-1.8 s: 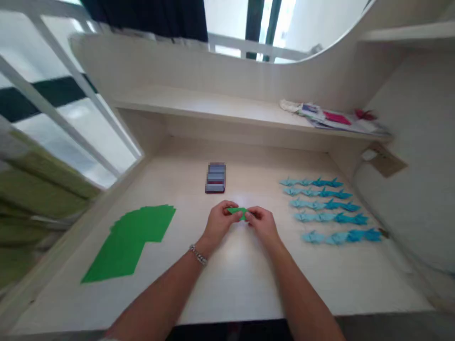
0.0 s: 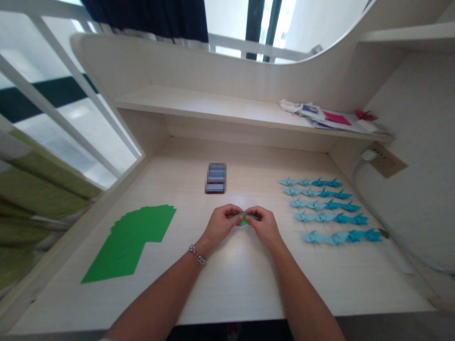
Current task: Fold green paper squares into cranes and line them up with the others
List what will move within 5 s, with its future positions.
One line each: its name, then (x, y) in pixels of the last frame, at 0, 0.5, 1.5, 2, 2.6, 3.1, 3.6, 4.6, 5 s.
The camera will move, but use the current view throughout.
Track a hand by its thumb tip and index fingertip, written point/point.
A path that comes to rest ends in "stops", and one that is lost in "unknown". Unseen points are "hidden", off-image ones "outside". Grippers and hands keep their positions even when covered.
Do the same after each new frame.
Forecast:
folded green origami paper: (243, 220) (243, 223) (243, 223) (244, 222) (243, 222) (243, 225) (242, 224) (244, 210) (244, 214)

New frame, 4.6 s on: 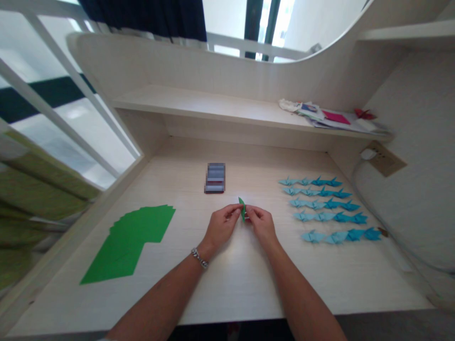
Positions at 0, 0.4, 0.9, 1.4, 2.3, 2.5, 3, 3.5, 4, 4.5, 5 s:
folded green origami paper: (243, 209) (244, 214) (243, 221) (244, 222) (243, 224) (242, 224) (241, 224) (245, 209) (245, 214) (243, 215) (240, 212)
left hand: (241, 212)/(245, 207) (241, 214)/(241, 207) (244, 219)/(244, 217) (242, 219)/(244, 218) (244, 219)/(244, 216) (242, 219)/(242, 217) (240, 218)/(241, 212) (242, 211)/(239, 204) (246, 219)/(246, 212) (244, 215)/(244, 213) (243, 215)/(242, 206)
right hand: (246, 209)/(242, 208) (248, 212)/(246, 212) (245, 219)/(244, 216) (247, 217)/(245, 215) (247, 218)/(244, 220) (246, 218)/(245, 220) (246, 220)/(245, 223) (251, 210)/(249, 212) (248, 213)/(248, 213) (249, 213)/(249, 204) (246, 214)/(245, 209)

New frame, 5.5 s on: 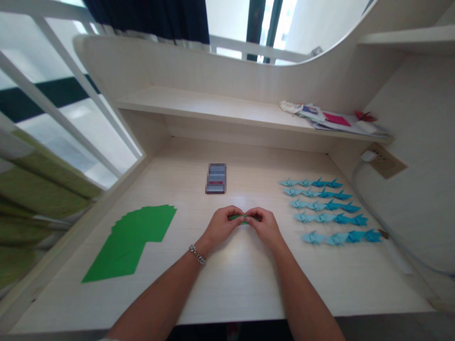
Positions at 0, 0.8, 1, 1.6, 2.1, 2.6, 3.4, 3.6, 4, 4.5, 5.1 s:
folded green origami paper: (242, 219) (245, 223) (246, 223) (245, 222) (244, 222) (243, 222) (243, 210) (241, 207) (245, 217) (245, 221) (246, 223)
left hand: (246, 219)/(245, 218) (244, 220)/(246, 218) (244, 220)/(246, 219) (245, 218)/(245, 217) (244, 219)/(243, 215) (244, 220)/(240, 215) (241, 213)/(243, 209) (243, 216)/(249, 210) (244, 216)/(245, 211) (245, 221)/(245, 219) (245, 221)/(245, 219)

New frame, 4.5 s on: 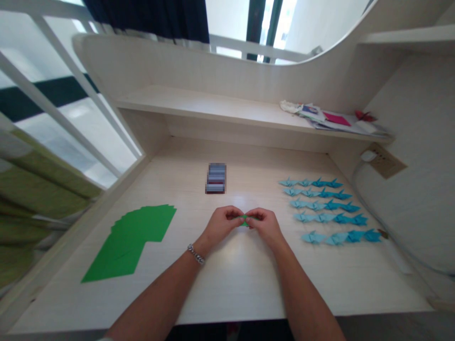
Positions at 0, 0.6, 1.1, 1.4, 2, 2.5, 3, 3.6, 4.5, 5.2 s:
folded green origami paper: (245, 221) (246, 223) (245, 223) (244, 224) (242, 222) (243, 210) (243, 207) stops
left hand: (244, 221)/(245, 219) (244, 221)/(245, 219) (244, 220)/(244, 217) (243, 221)/(242, 217) (241, 218)/(241, 210) (245, 217)/(243, 214) (242, 213)/(239, 210) (241, 212)/(240, 211) (242, 213)/(243, 212) (242, 215)/(247, 212)
right hand: (246, 221)/(245, 217) (247, 219)/(245, 217) (247, 220)/(244, 218) (245, 221)/(246, 218) (247, 220)/(248, 216) (250, 212)/(248, 207) (248, 213)/(246, 210) (247, 213)/(247, 210) (246, 213)/(245, 212) (246, 212)/(245, 208)

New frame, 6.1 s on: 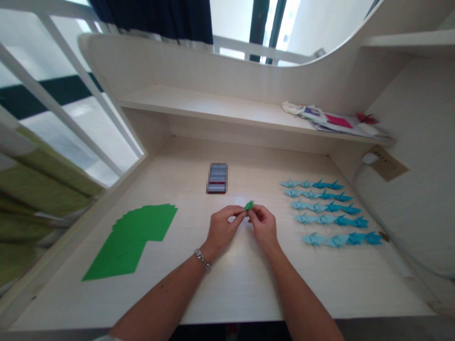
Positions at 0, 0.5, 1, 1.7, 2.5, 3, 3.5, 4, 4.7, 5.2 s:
folded green origami paper: (248, 207) (244, 214) (243, 218) (245, 223) (246, 228) (246, 227) (245, 221) (241, 218) (247, 208) (246, 210)
left hand: (245, 215)/(248, 211) (243, 212)/(242, 207) (245, 215)/(246, 214) (248, 217)/(247, 220) (251, 222)/(249, 225) (250, 222)/(249, 224) (249, 219)/(247, 219) (244, 213)/(241, 212) stops
right hand: (250, 212)/(247, 208) (248, 214)/(245, 211) (246, 216)/(244, 213) (247, 214)/(247, 212) (248, 216)/(248, 215) (251, 212)/(250, 209) (244, 220)/(247, 219) (241, 224)/(244, 224) (244, 215)/(245, 215) (247, 216)/(252, 210)

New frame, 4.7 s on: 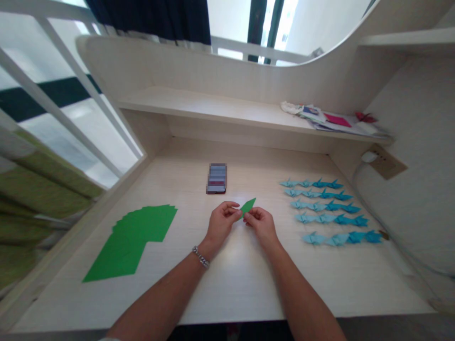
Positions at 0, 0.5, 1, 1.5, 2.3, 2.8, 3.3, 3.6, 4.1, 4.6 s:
folded green origami paper: (247, 207) (246, 210) (246, 212) (246, 218) (246, 219) (246, 220) (246, 220) (242, 212) (245, 212) (245, 223)
left hand: (243, 213)/(239, 207) (244, 215)/(241, 210) (245, 216)/(243, 213) (246, 220)/(245, 217) (245, 218)/(245, 216) (246, 220)/(244, 217) (247, 220)/(244, 215) (242, 212)/(235, 207) (244, 217)/(244, 212) (244, 218)/(245, 216)
right hand: (244, 215)/(245, 215) (247, 215)/(251, 210) (246, 218)/(249, 213) (247, 220)/(248, 216) (247, 221)/(250, 216) (247, 221)/(250, 217) (247, 221)/(254, 218) (247, 214)/(247, 212) (245, 216)/(245, 213) (249, 220)/(250, 216)

